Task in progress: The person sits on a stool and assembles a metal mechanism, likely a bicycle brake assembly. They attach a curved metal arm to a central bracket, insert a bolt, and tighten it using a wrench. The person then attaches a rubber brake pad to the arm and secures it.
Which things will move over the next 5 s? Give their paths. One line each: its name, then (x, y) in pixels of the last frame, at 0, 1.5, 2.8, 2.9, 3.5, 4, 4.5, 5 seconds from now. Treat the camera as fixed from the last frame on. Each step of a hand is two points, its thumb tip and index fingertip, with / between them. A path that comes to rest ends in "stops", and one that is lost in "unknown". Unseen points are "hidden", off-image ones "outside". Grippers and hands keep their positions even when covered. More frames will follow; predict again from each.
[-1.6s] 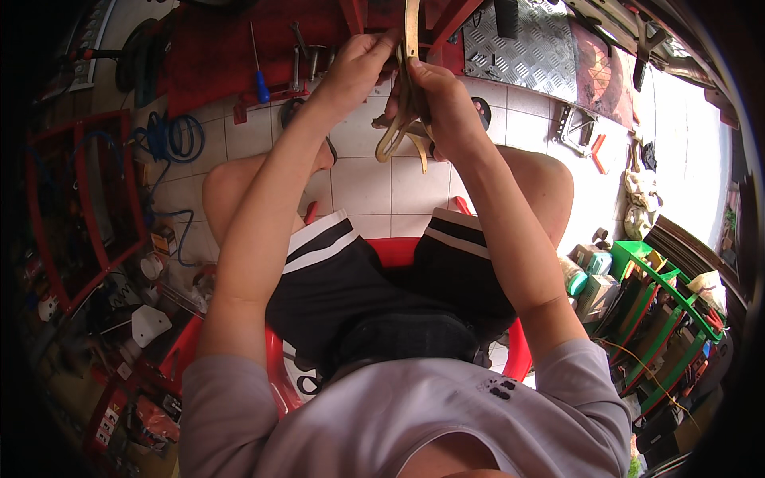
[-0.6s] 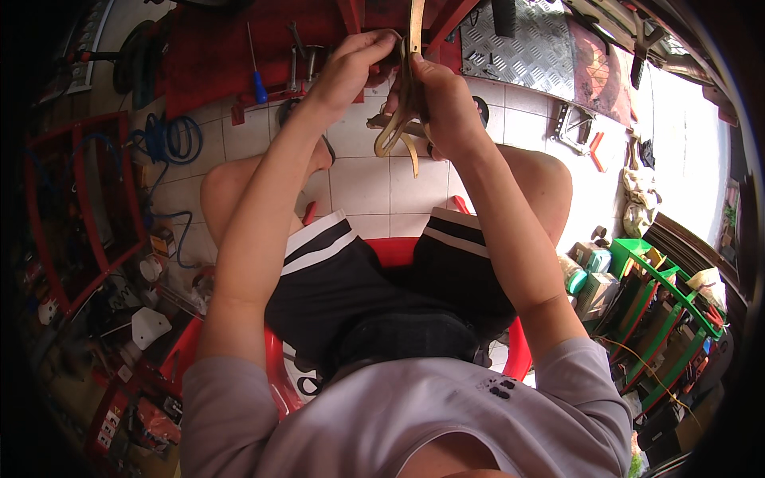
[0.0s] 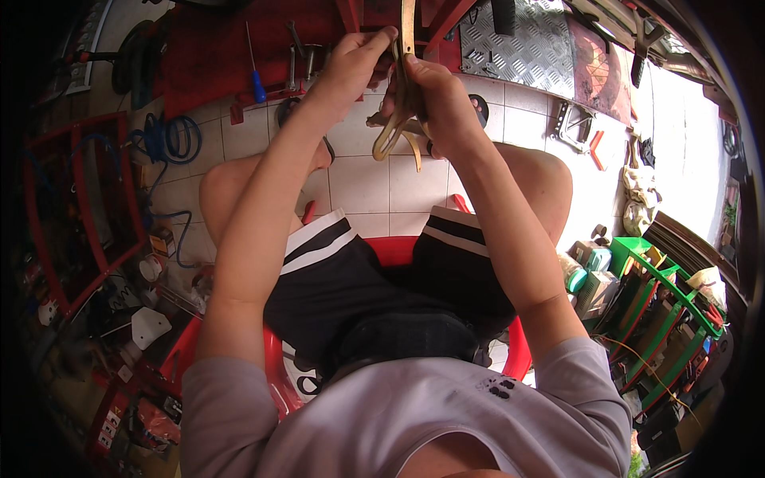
brass-coloured metal bracket with knob and arm: (404, 124) (407, 122) (410, 121) (412, 120) (476, 127) (515, 113) (503, 115) (503, 123)
long curved metal arm: (408, 43) (423, 37) (430, 36) (425, 39) (425, 17) outside outside (489, 10)
short hooked metal piece: (394, 117) (402, 109) (404, 108) (404, 108) (439, 123) (533, 24) (530, 20) (462, 62)
small metal bolt: hidden (404, 43) (399, 38) (390, 39) (443, 68) (470, 59) (474, 53) hidden
left hand: (391, 32)/(402, 52) (402, 39)/(413, 34) (388, 29)/(400, 36) (385, 36)/(394, 39) (450, 65)/(448, 62) (474, 61)/(476, 55) (484, 61)/(480, 58) (425, 26)/(437, 47)
right hand: (412, 56)/(388, 79) (422, 53)/(396, 73) (425, 54)/(400, 70) (422, 54)/(396, 71) (433, 45)/(409, 65) (515, 29)/(488, 34) (510, 29)/(484, 31) (488, 22)/(453, 26)

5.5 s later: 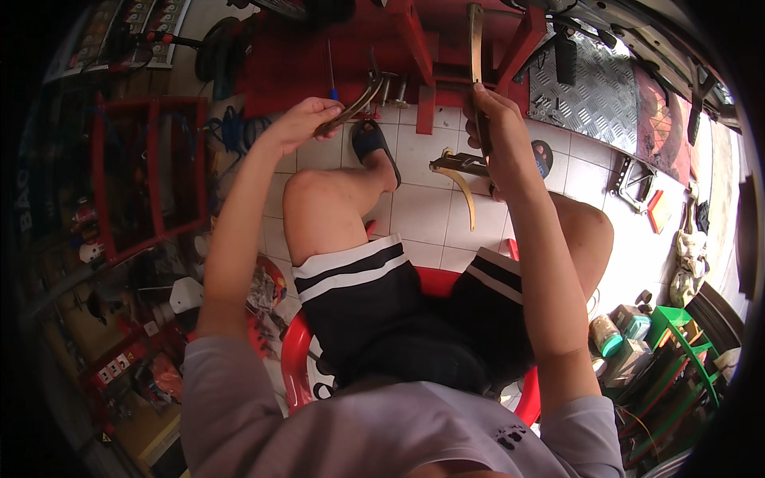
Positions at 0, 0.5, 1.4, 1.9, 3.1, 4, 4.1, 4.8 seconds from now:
brass-coloured metal bracket with knob and arm: (461, 164) (466, 149) (482, 145) (399, 105) (426, 91) (475, 139) (476, 140) (474, 127)
long curved metal arm: (477, 72) (483, 77) (536, 79) (517, 159) (478, 158) (442, 74) (444, 74) (433, 138)
short hooked metal piece: (355, 105) (320, 103) (314, 93) stops
left hand: (343, 110)/(348, 121) (322, 85)/(317, 91) (464, 152)/(457, 139) (418, 105)/(406, 111) (426, 106)/(431, 93) (448, 118)/(474, 103) (450, 117)/(477, 103) (453, 87)/(454, 78)
right hand: (476, 87)/(469, 106) (479, 88)/(467, 108) (554, 77)/(538, 125) (583, 109)/(535, 145) (462, 76)/(448, 95) (485, 79)/(471, 95) (481, 80)/(468, 95) (484, 103)/(483, 107)

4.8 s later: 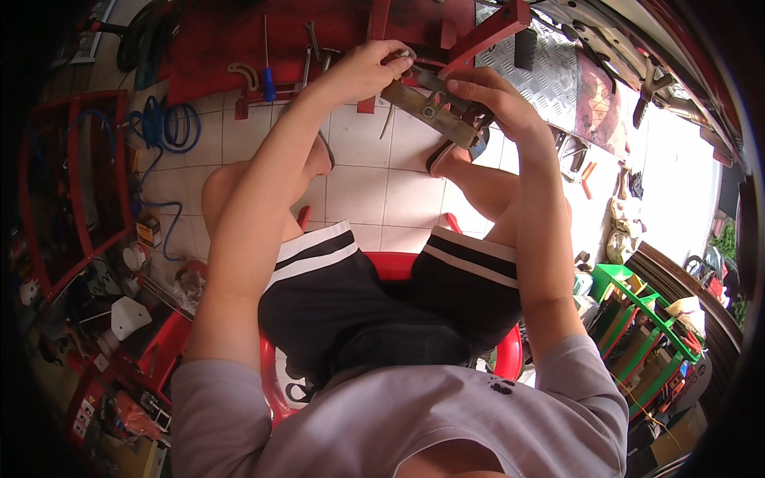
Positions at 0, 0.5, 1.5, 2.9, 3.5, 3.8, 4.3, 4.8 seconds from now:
brass-coloured metal bracket with knob and arm: (433, 106) (445, 110) (446, 117) (445, 117) (447, 118) (448, 115) (459, 114) (465, 116)
long curved metal arm: (388, 117) (403, 101) (431, 72) (439, 67) (443, 65) (444, 63) (459, 62) (444, 73)
left hand: (413, 65)/(411, 56) (430, 53)/(421, 54) (406, 73)/(411, 69) (420, 70)/(412, 75) (420, 67)/(417, 73) (419, 67)/(414, 71) (428, 72)/(439, 62) (439, 69)/(445, 67)
right hand: (451, 84)/(443, 87) (442, 105)/(443, 88) (423, 87)/(424, 83) (425, 80)/(426, 83) (428, 76)/(428, 83) (428, 75)/(430, 81) (446, 68)/(441, 77) (458, 64)/(444, 70)

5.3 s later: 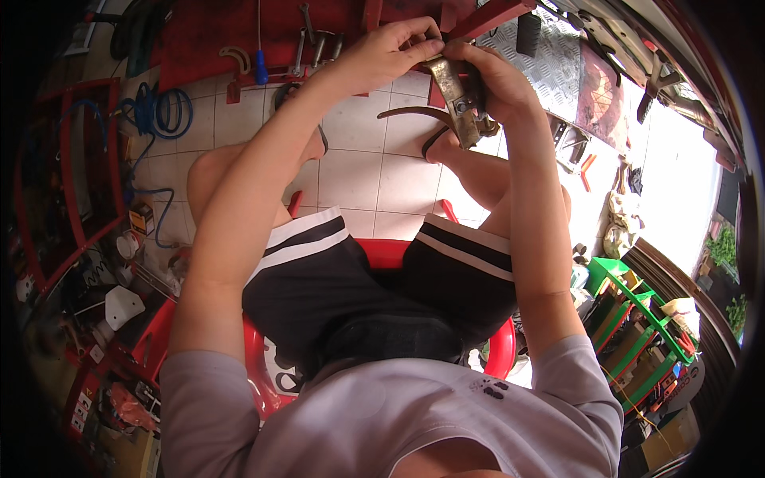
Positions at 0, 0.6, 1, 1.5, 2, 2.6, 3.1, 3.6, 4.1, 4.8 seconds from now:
brass-coloured metal bracket with knob and arm: (459, 100) (458, 101) (456, 101) (445, 99) (453, 95) (449, 98) (451, 97) (462, 99) (573, 117) (598, 132)
long curved metal arm: (438, 56) (433, 57) (433, 56) (434, 47) (438, 47) (431, 50) (428, 38) (407, 22) (476, 60) (436, 82)
left hand: (442, 48)/(439, 53) (435, 46)/(438, 44) (440, 46)/(433, 48) (440, 37)/(436, 41) (435, 42)/(443, 36) (436, 43)/(433, 34) (434, 26)/(429, 27) (412, 9)/(402, 12) (485, 50)/(476, 54) (474, 56)/(478, 61)
right hand: (451, 46)/(436, 52) (449, 47)/(435, 53) (448, 44)/(436, 55) (448, 41)/(425, 48) (458, 43)/(441, 45) (445, 43)/(432, 53) (444, 44)/(432, 56) (454, 48)/(449, 60) (587, 78)/(577, 83) (625, 100)/(611, 103)

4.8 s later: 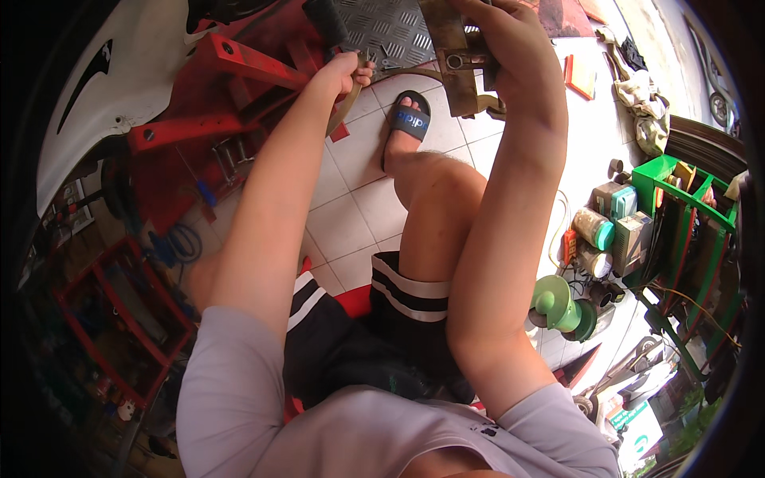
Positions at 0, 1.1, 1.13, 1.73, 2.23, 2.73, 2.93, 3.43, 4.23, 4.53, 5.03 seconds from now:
brass-coloured metal bracket with knob and arm: (460, 60) (428, 60) (427, 63) (418, 60) (422, 60) (368, 92) (328, 139) (302, 202) (265, 142) (261, 128) (252, 129)
long curved metal arm: (344, 105) (296, 215) (296, 212) (310, 208) (306, 180) (251, 181) (202, 204) (183, 224) (178, 187) stops
left hand: (360, 55)/(367, 58) (373, 122)/(389, 161) (385, 127)/(394, 162) (370, 134)/(373, 149) (378, 148)/(369, 163) (322, 133)/(316, 154) (251, 134)/(240, 154) (148, 159)/(163, 173) (185, 152)/(190, 147) (201, 154)/(207, 149) (252, 177)/(250, 156)
right hand: outside/(447, 5) (402, 20)/(406, 34) (406, 22)/(409, 36) (396, 29)/(396, 40) (390, 32)/(392, 42) (363, 105)/(376, 102) (322, 154)/(332, 130) (300, 219)/(305, 192) (227, 125)/(249, 125) (224, 82)/(244, 96) (225, 72)/(233, 88)

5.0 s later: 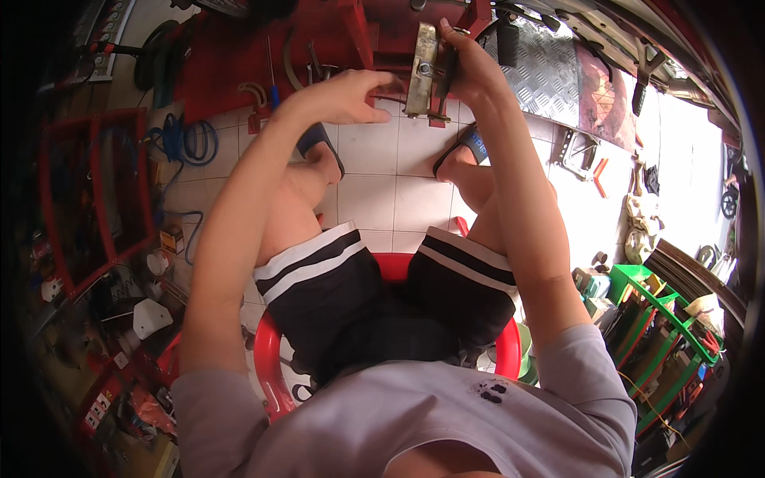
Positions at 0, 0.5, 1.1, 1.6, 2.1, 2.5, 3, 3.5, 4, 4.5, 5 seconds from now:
brass-coloured metal bracket with knob and arm: (424, 72) (413, 66) (422, 67) (431, 56) (437, 71) (432, 64) (433, 64) (431, 63) (432, 64) (430, 64) (426, 61)
left hand: (384, 106)/(387, 90) (405, 98)/(408, 90) (419, 52)/(424, 66) (400, 27)/(420, 36) (415, 47)/(430, 48) (416, 46)/(431, 48) (416, 49)/(428, 49) (412, 48)/(425, 50) (404, 49)/(421, 51) (402, 48)/(418, 49) (402, 51)/(413, 52)
right hand: (442, 19)/(437, 34) (433, 31)/(417, 40) (451, 67)/(436, 93) (442, 65)/(431, 68) (433, 53)/(430, 77) (435, 48)/(427, 75) (435, 55)/(441, 79) (430, 57)/(439, 78) (426, 58)/(431, 82) stops

